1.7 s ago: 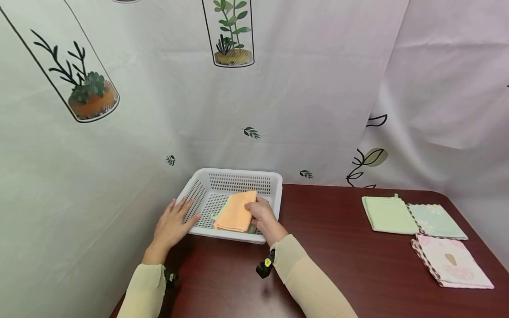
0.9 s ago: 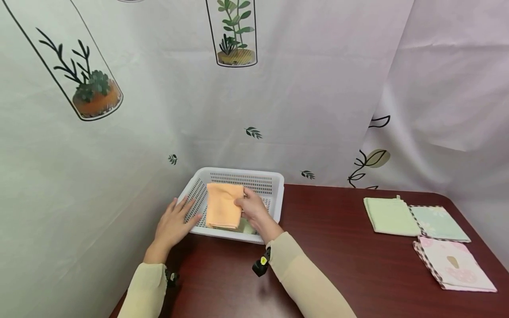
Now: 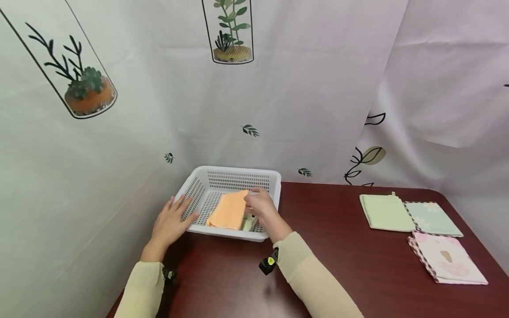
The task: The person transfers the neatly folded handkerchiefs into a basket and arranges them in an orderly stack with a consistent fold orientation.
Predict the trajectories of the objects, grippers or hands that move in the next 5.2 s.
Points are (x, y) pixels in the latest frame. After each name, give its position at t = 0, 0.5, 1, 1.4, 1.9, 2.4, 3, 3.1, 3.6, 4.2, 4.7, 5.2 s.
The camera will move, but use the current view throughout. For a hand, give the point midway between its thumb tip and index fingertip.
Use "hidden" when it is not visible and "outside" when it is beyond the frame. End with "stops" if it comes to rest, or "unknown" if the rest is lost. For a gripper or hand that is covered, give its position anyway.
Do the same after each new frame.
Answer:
right hand: (244, 194) (258, 190) (266, 189) (274, 188) (283, 187) (291, 186) (302, 186) (303, 186) (310, 187) (324, 188) (330, 189) (340, 188)

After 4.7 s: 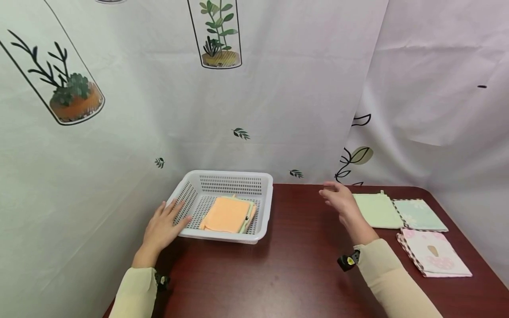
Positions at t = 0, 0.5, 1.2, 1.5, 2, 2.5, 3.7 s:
right hand: (320, 189) (330, 188) (343, 188) (350, 189) (361, 192) (373, 192) (392, 193)

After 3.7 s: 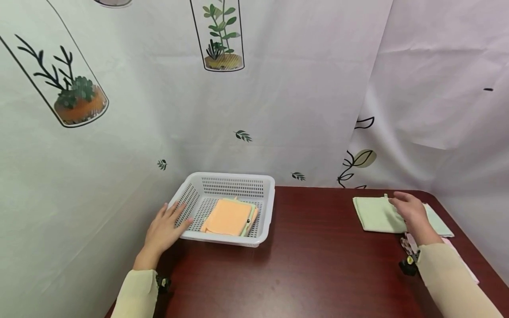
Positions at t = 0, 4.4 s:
folded light green handkerchief: (379, 215) (372, 207)
right hand: (396, 196) (384, 201)

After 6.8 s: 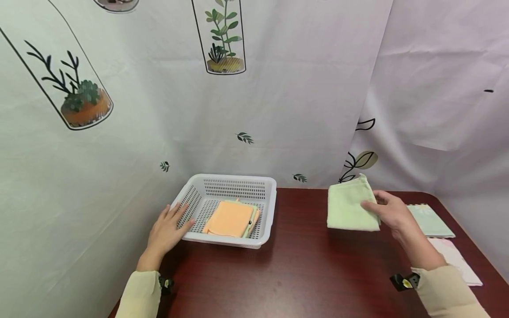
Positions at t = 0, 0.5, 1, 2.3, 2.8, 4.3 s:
folded light green handkerchief: (352, 206) (347, 207) (340, 207) (313, 209) (302, 208) (273, 205)
right hand: (362, 201) (356, 201) (349, 202) (323, 204) (311, 202) (282, 201)

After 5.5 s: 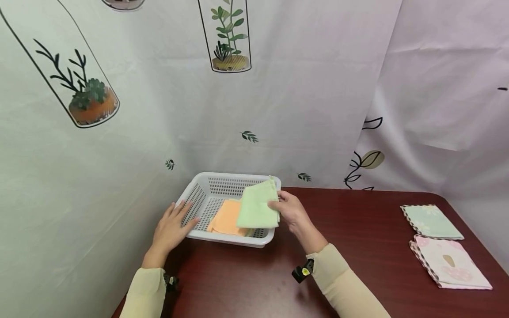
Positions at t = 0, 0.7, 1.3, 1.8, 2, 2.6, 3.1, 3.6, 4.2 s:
folded light green handkerchief: (258, 205) (248, 205) (240, 205) (233, 208) (231, 210) (228, 215) stops
right hand: (265, 201) (254, 201) (246, 201) (239, 204) (237, 205) (234, 212) (239, 207) (247, 200) (258, 199)

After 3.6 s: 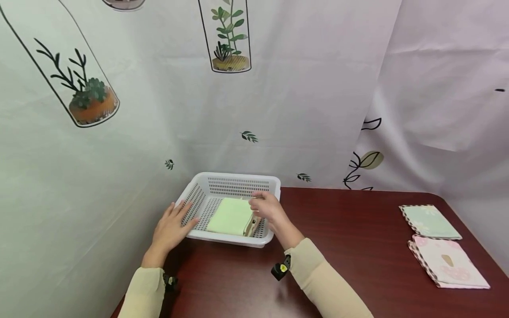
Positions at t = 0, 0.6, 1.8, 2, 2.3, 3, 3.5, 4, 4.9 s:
right hand: (247, 200) (258, 199) (290, 195) (295, 195) (302, 194) (323, 196) (338, 199) (350, 202) (377, 213)

